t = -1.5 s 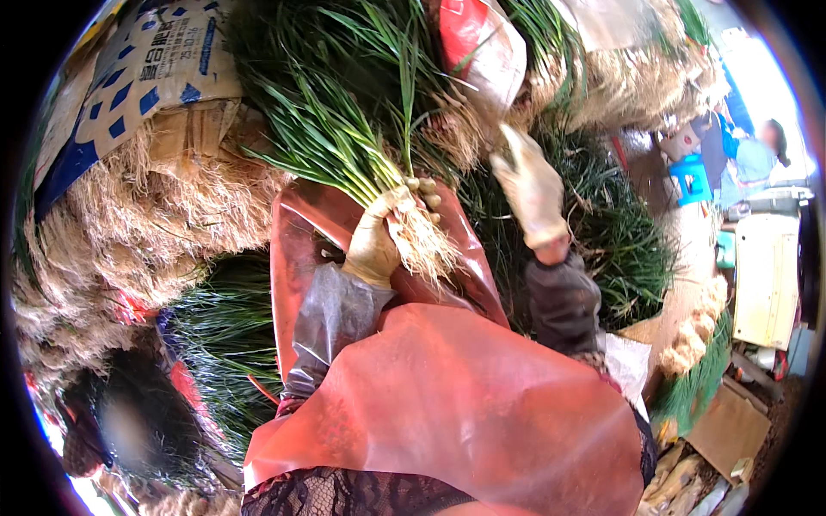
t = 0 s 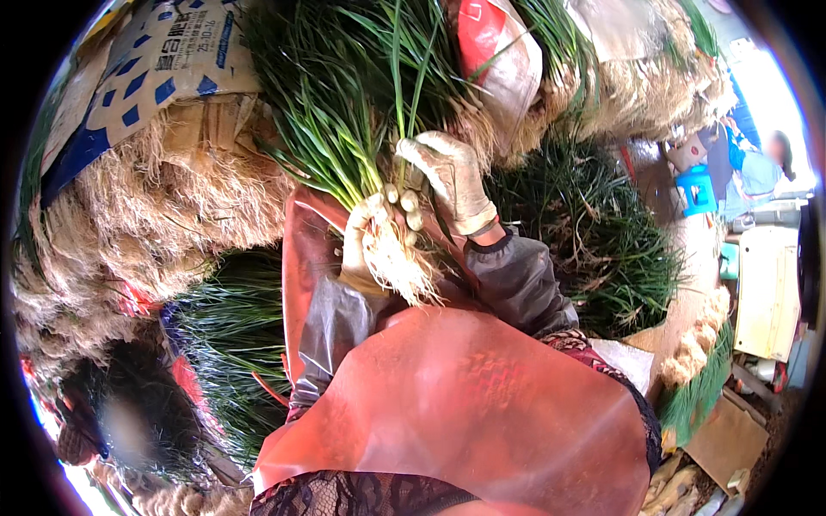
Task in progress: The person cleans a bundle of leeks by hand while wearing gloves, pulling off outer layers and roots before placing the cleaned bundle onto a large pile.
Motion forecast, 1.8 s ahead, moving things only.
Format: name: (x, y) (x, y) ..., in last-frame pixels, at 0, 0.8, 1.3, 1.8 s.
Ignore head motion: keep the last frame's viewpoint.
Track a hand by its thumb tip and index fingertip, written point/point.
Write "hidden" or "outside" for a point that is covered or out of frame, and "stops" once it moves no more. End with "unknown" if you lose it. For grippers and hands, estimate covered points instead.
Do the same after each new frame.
bunch of green leeks with roots: (361, 187) (375, 196) (383, 179) (379, 187)
left hand: (371, 199)/(390, 201) (397, 210)/(414, 191) (406, 197)/(426, 186) (407, 199)/(425, 196)
right hand: (417, 143)/(413, 147) (505, 165)/(513, 158) (442, 170)/(429, 170) (439, 141)/(439, 141)

